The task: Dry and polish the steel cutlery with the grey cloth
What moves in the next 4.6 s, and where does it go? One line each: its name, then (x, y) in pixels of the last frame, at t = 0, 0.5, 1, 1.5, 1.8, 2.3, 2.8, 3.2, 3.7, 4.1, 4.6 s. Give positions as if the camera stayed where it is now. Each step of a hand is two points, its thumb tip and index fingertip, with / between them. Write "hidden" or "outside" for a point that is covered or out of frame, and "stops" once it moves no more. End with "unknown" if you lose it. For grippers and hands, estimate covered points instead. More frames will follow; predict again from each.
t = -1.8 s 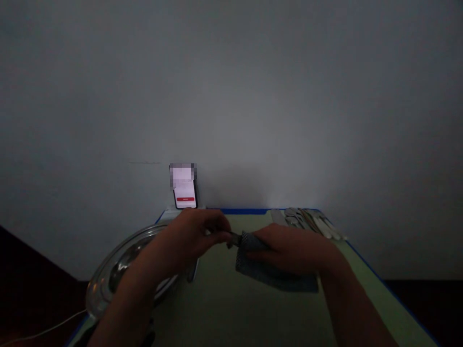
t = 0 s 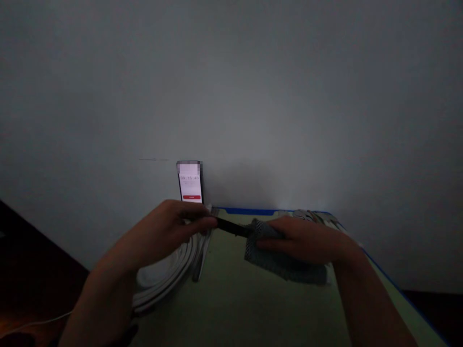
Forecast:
grey cloth: (281, 257) (278, 259) (282, 242) (264, 250) (287, 248) (268, 247) (268, 197) (295, 187) (265, 198) (253, 205) (278, 198)
steel table knife: (240, 229) (251, 229) (224, 198) (237, 217) (220, 204) (240, 215) (260, 220) (267, 211) (264, 204) (263, 199) (262, 223)
left hand: (217, 221)/(216, 230) (244, 221)/(243, 227) (191, 175)/(194, 184) (223, 205)/(221, 218) (181, 181)/(179, 196) (231, 214)/(230, 226) (252, 253)/(251, 270) (243, 234)/(241, 251) unknown
right hand: (259, 244)/(259, 249) (256, 246)/(259, 251) (265, 225)/(267, 235) (247, 237)/(246, 242) (267, 234)/(265, 239) (252, 228)/(252, 234) (286, 176)/(272, 177) (317, 175)/(293, 177) (281, 180)/(267, 187) (265, 189)/(256, 194) (289, 180)/(274, 182)

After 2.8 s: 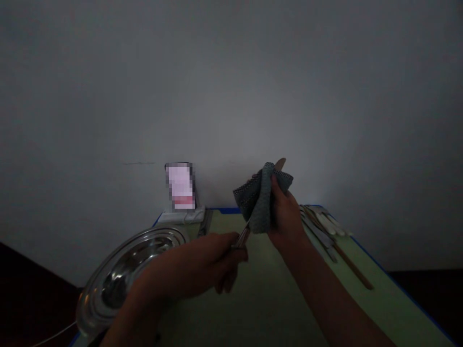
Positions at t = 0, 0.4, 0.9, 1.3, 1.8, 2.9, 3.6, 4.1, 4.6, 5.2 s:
grey cloth: (260, 196) (286, 184) (258, 197) (246, 204) (270, 196) (269, 192) (250, 204) (263, 202) (224, 240) (224, 240)
steel table knife: (252, 220) (258, 210) (256, 203) (254, 198) (255, 223) (238, 219) (249, 233) (242, 234) (269, 228) (279, 230)
left hand: (246, 254)/(245, 272) (235, 236)/(235, 253) unknown
right hand: (275, 174)/(262, 176) (305, 171)/(283, 174) (271, 178)/(258, 186) (256, 188)/(248, 194) (279, 178)/(265, 180) (282, 175)/(269, 178) (263, 185)/(247, 193) (275, 189)/(261, 194) (273, 219)/(264, 219) (278, 228)/(278, 224)

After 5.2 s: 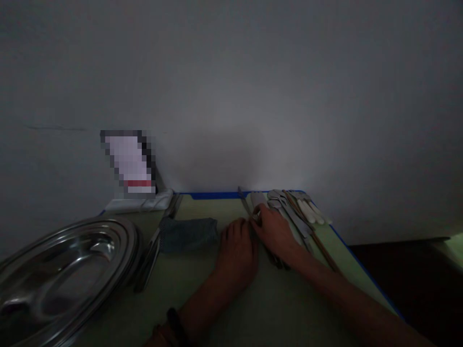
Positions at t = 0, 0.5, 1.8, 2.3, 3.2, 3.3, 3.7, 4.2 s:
steel table knife: (254, 222) (255, 231) (261, 230) (262, 230) (264, 229) (264, 230) (261, 233) (261, 233)
left hand: (254, 240)/(251, 223) (253, 220)/(250, 207) (268, 237)/(260, 212) (265, 237)/(259, 212) (264, 232)/(255, 210) (264, 231)/(254, 210) (245, 246)/(248, 231) (174, 286)/(182, 254)
right hand: (253, 219)/(253, 214) (267, 228)/(265, 218) (271, 234)/(264, 223) (271, 236)/(265, 221) (273, 232)/(267, 222) (274, 232)/(267, 222) (275, 234)/(269, 222) (222, 243)/(213, 241)

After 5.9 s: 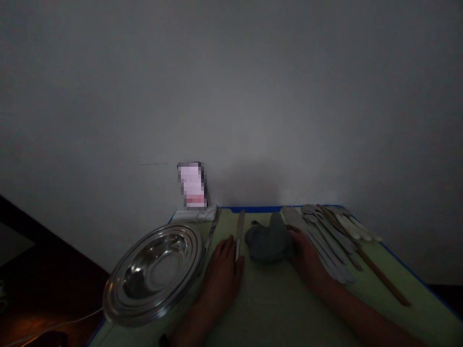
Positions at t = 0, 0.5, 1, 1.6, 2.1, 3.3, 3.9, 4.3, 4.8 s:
grey cloth: (269, 241) (271, 247) (281, 236) (260, 232) (262, 234) (255, 238) (262, 233) (260, 240) (269, 226)
steel table knife: (239, 246) (240, 246) (234, 231) (238, 231) (251, 239) (256, 242) (248, 230) (238, 227) (234, 227)
left hand: (241, 257)/(238, 241) (229, 257)/(237, 248) (235, 243)/(236, 243) (241, 243)/(242, 241) (250, 252)/(252, 249) (250, 254)/(253, 270) (243, 244)/(245, 243) (237, 239)/(237, 234) (235, 238)/(235, 233)
right hand: (287, 236)/(279, 227) (285, 245)/(279, 244) (291, 236)/(284, 234) (273, 230)/(268, 226) (281, 227)/(271, 232) (264, 245)/(259, 237) (281, 220)/(266, 223) (270, 233)/(270, 218) (279, 223)/(276, 213)

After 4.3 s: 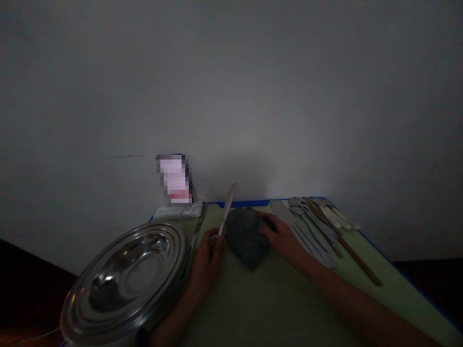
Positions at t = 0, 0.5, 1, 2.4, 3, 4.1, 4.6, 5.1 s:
grey cloth: (247, 236) (256, 222) (250, 230) (262, 222) (257, 226) (245, 233) (241, 225) (247, 216)
steel table knife: (224, 224) (220, 224) (221, 224) (221, 221) (223, 223) (242, 230) (238, 242) (241, 243)
left hand: (223, 236)/(223, 231) (221, 235)/(220, 231) (221, 236)/(221, 232) (219, 234)/(220, 230) (221, 235)/(222, 232) (238, 248)/(239, 259) (238, 253)/(241, 259) (243, 265)/(246, 269)
right hand: (256, 228)/(256, 213) (266, 218)/(262, 207) (262, 249)/(262, 244) (271, 209)/(272, 202) (249, 249)/(246, 229) (253, 228)/(245, 223) (249, 212)/(243, 214) (255, 203)/(250, 210)

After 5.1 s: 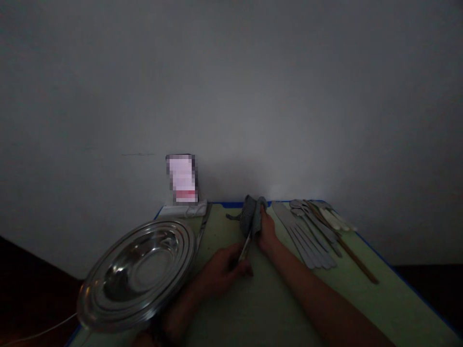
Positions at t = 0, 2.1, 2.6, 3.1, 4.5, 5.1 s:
grey cloth: (252, 216) hidden hidden (246, 193) (247, 197) (245, 231)
steel table knife: (247, 240) (244, 229) (243, 229) (243, 228) (246, 234) (249, 231)
left hand: (250, 261)/(252, 265) (245, 248)/(242, 263) (243, 245)/(243, 264) (243, 246)/(243, 259) (248, 253)/(244, 266) (249, 256)/(245, 268)

